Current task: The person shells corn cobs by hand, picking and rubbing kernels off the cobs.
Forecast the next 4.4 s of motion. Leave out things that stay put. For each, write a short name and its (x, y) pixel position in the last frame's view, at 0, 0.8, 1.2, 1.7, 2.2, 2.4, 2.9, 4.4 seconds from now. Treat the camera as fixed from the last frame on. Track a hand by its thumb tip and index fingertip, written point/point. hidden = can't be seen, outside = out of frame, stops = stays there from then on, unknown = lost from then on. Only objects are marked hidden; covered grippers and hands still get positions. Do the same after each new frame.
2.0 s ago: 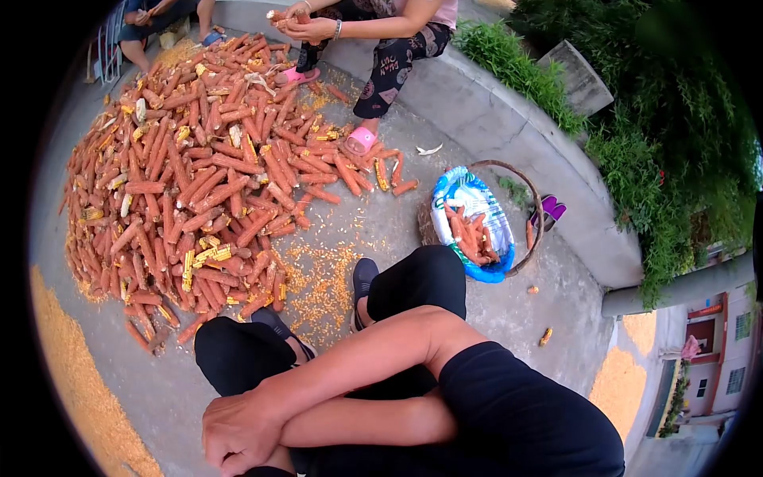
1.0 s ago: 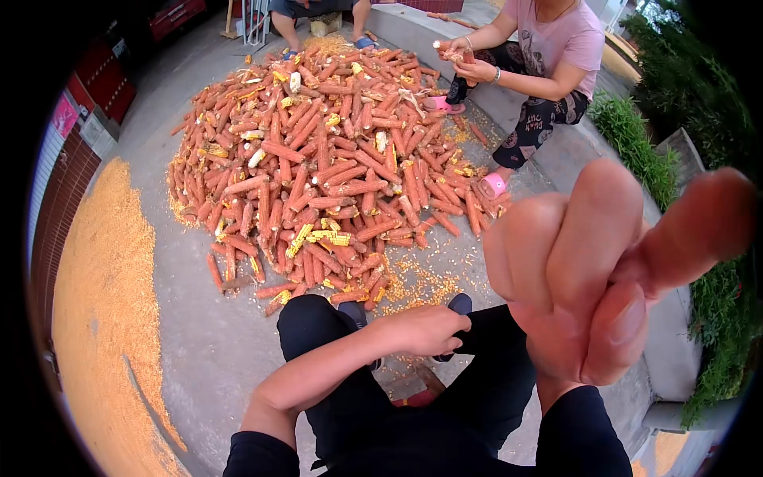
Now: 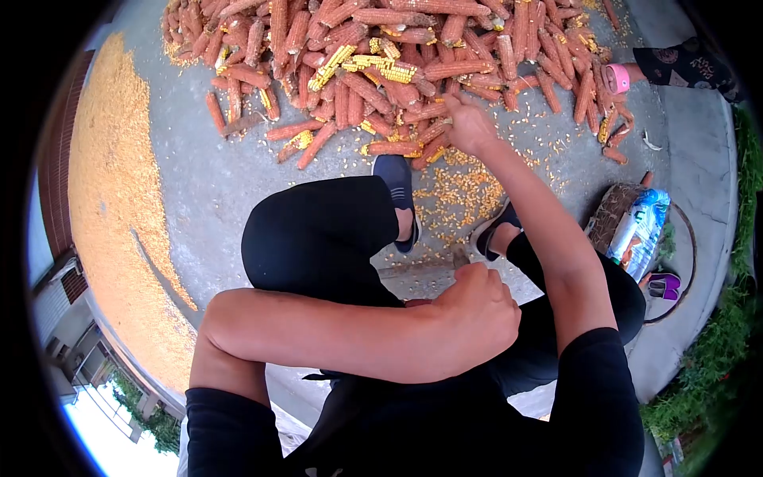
red corn cob with kernels at the tips: (436, 129) (548, 127) (615, 208) (651, 192) (653, 222) (643, 202) (652, 171) (669, 223)
left hand: (474, 321)/(487, 302) (511, 128)/(504, 60) (608, 244)/(593, 226) (639, 217)/(643, 182) (649, 279)/(635, 265) (645, 263)/(639, 248) (628, 218)/(634, 157) (653, 280)/(644, 264)
right hand: (449, 122)/(446, 96) (558, 141)/(567, 111) (640, 206)/(663, 148) (690, 168)/(685, 156) (706, 144)/(675, 154) (683, 129)/(658, 134) (697, 149)/(675, 142) (705, 171)/(687, 177)

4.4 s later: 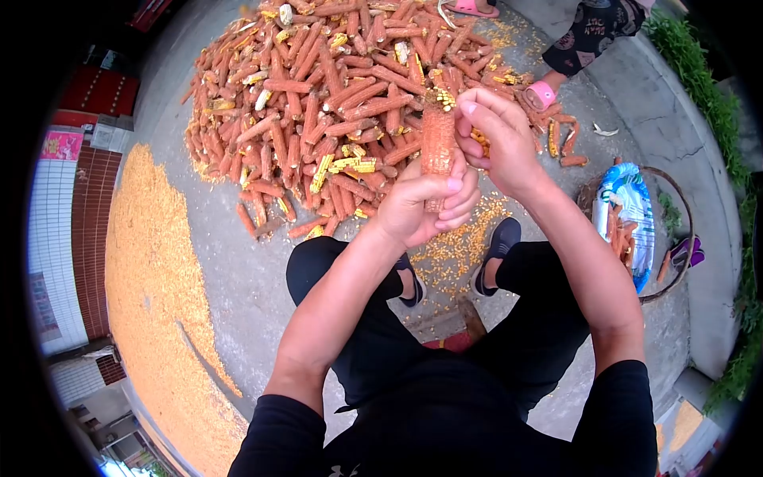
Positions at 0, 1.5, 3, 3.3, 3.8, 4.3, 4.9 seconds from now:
red corn cob with kernels at the tips: (438, 145) (434, 141) (444, 134) (441, 127) (596, 156) hidden hidden
left hand: (456, 179)/(457, 178) (456, 156)/(454, 136) (466, 159)/(460, 139) (459, 149)/(454, 138) (487, 182)/(483, 152) (402, 139)/(402, 126) (344, 155)/(345, 145)
right hand: (464, 103)/(456, 117) (441, 126)/(453, 122) (467, 119)/(461, 127) (474, 153)/(471, 126) (598, 142)/(588, 142) (632, 214)/(635, 214) (424, 226)/(414, 210)

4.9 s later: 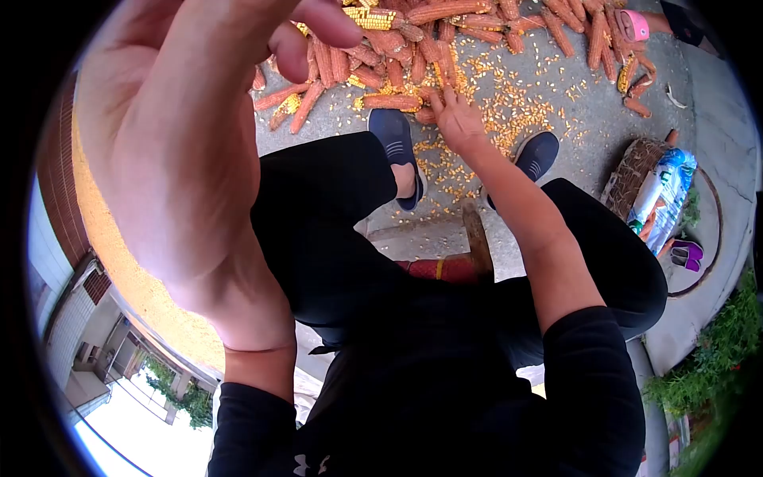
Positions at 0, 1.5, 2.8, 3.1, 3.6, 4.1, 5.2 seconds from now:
short bare corn cob with a white end: (429, 116) (628, 66) (608, 109) (705, 158) (719, 258) hidden hidden
long corn cob with a patch of yellow kernels: hidden (684, 113) hidden hidden hidden (756, 245) (741, 161)
left hand: (359, 6)/outside outside/(644, 25) (645, 15)/(643, 33) (676, 56)/(658, 58) (728, 253)/(724, 188) (737, 271)/(682, 288) (226, 255)/(209, 227)
right hand: (446, 116)/(436, 92) (718, 135)/(664, 72) (610, 195)/(571, 114) (711, 199)/(686, 152) (735, 275)/(729, 248) (709, 223)/(697, 209) unknown

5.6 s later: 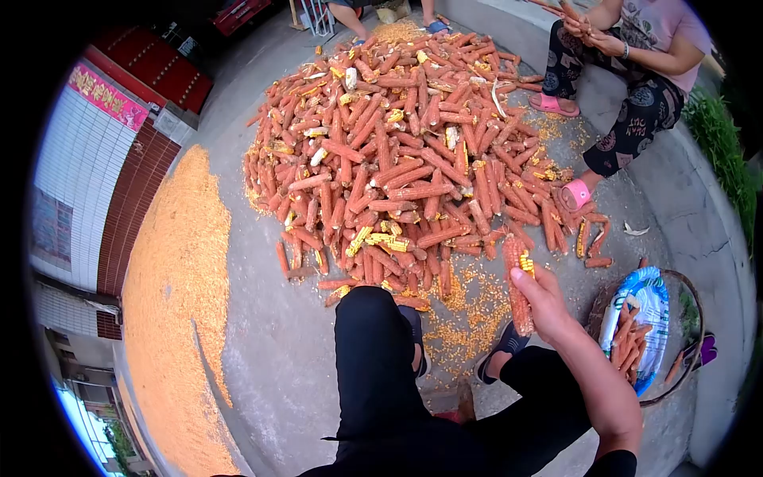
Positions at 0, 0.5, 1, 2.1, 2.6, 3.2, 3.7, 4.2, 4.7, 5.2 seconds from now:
long corn cob with a patch of yellow kernels: (520, 284) (517, 290) (524, 299) (517, 305) (531, 293) (522, 270) (472, 239) (460, 213) (440, 210) (452, 208)
left hand: (339, 444)/(346, 451) (345, 417)/(352, 423) (345, 418)/(352, 423) unknown
right hand: (515, 271)/(507, 276) (510, 282)/(505, 287) (516, 290)/(512, 289) (509, 300)/(512, 298) (524, 282)/(519, 287) (522, 256)/(514, 247) (484, 228)/(486, 229) (442, 197)/(464, 200) (468, 185)/(455, 200) (435, 204)/(463, 208)

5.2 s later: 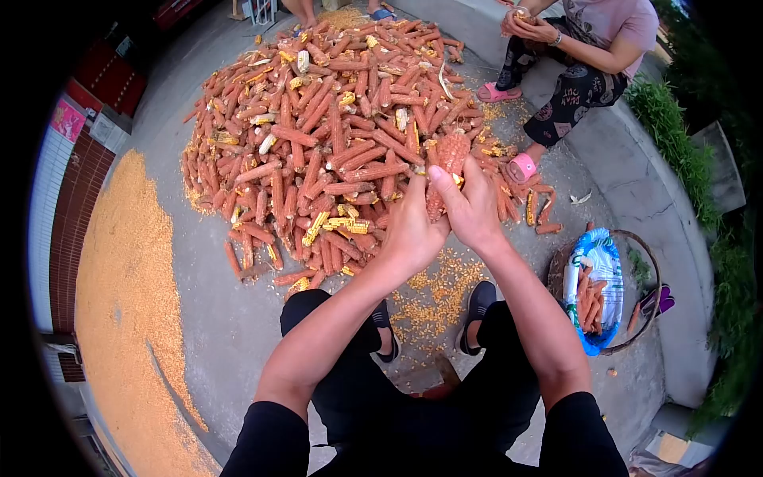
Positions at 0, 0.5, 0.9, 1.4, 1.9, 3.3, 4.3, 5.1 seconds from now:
long corn cob with a patch of yellow kernels: (445, 174) (449, 172) (463, 173) (462, 188) (447, 176) (510, 217) (601, 305) hidden
left hand: (447, 207)/(432, 180) (466, 215)/(460, 210) (468, 217)/(468, 200) (472, 234)/(474, 225) (470, 209)/(466, 197) (453, 225)/(447, 194) outside (459, 456)/(460, 447)
right hand: (433, 170)/(453, 174) (473, 155)/(459, 174) (442, 179)/(457, 169) (473, 162)/(459, 180) (469, 171)/(461, 186) (531, 226)/(533, 205) (623, 302)/(614, 315) (551, 239)/(548, 240)

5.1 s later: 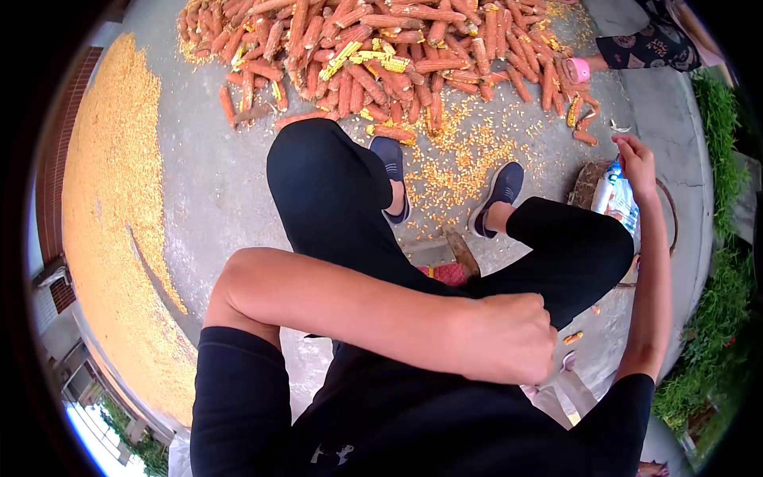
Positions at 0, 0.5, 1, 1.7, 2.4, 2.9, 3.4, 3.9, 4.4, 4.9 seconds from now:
red corn cob with yellow kernels at both ends: (393, 132) (393, 132) (393, 128) (549, 59) (614, 87) (604, 80) (601, 54) (589, 73) (595, 66) (621, 73)
left hand: (516, 359)/(520, 346) (481, 240)/(490, 233) (458, 171)/(479, 154) (511, 76)/(514, 54) (591, 104)/(600, 93) (590, 108)/(587, 101) (577, 94)/(569, 71) (578, 109)/(587, 96) (596, 91)/(596, 85) (597, 107)/(599, 102)
right hand: (619, 140)/(613, 140) (443, 132)/(440, 122) (405, 144)/(409, 146) (546, 46)/(550, 38) (618, 61)/(597, 64) (607, 51)/(591, 54) (586, 40)/(593, 29) (598, 47)/(576, 46) (603, 45)/(583, 40) (596, 62)/(615, 28)

